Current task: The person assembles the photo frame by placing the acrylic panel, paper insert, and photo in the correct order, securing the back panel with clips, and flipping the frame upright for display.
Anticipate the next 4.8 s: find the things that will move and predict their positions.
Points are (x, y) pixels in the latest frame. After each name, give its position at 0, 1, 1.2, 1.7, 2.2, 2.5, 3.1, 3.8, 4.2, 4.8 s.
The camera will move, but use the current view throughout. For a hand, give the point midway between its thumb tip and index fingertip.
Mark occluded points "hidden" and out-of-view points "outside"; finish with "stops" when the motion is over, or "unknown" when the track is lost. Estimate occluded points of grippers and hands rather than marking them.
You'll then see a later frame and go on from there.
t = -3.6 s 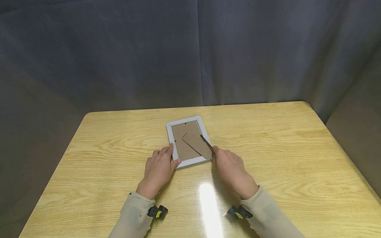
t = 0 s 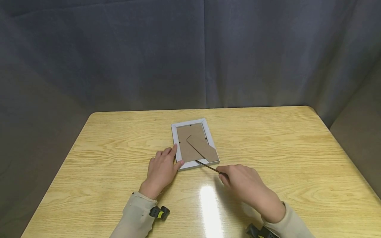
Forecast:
screwdriver with black and yellow handle: (219, 172) (219, 172) (219, 172) (219, 173) (218, 173) (218, 173) (217, 173) (214, 172) (212, 171) (211, 171)
right hand: (222, 174) (223, 174) (223, 174) (221, 174) (221, 174) (221, 173) (221, 174) (214, 171) (212, 169) (209, 166)

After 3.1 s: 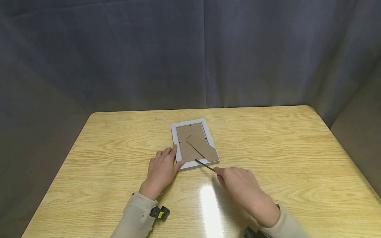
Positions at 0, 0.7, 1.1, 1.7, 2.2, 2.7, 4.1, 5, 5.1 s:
screwdriver with black and yellow handle: (217, 173) (214, 172) (212, 171) (211, 171) (207, 172) (207, 171) (218, 173) stops
right hand: (221, 174) (214, 171) (212, 169) (209, 166) (208, 169) (208, 169) (214, 168) stops

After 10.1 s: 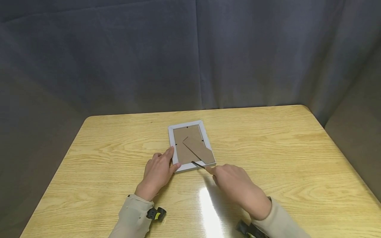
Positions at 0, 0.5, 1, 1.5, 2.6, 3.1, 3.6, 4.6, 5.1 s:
screwdriver with black and yellow handle: (213, 173) (205, 173) (216, 172) (215, 172) (214, 174) (213, 172) (230, 152) (244, 147) (247, 148)
right hand: (210, 168) (203, 168) (213, 167) (213, 168) (212, 171) (211, 166) (227, 151) (240, 144) (243, 146)

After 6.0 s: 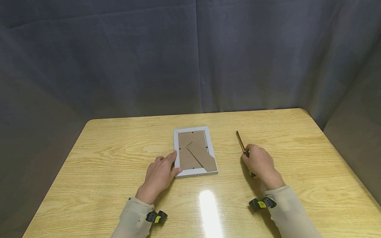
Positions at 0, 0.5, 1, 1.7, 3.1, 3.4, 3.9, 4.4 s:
gray photo frame with brown backing: (195, 151) (195, 151) (195, 151) (195, 151) (195, 147) (195, 145) (188, 141) (192, 134)
left hand: (181, 157) (181, 157) (181, 158) (181, 157) (182, 151) (181, 147) (174, 141) (178, 140)
right hand: (242, 151) (242, 152) (243, 146) (216, 157) (212, 161) (210, 160) (204, 162) (204, 150)

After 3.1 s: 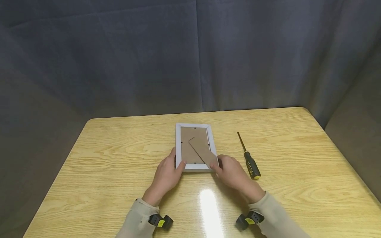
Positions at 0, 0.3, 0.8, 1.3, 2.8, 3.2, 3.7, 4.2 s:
gray photo frame with brown backing: (196, 147) (195, 145) (189, 140) (192, 134) (211, 136) (210, 139) (207, 139) (204, 142)
left hand: (182, 150) (181, 146) (174, 140) (179, 140) (211, 159) (217, 164) (209, 159) (176, 137)
right hand: (212, 160) (210, 160) (204, 162) (204, 150) (215, 138) (218, 135) stops

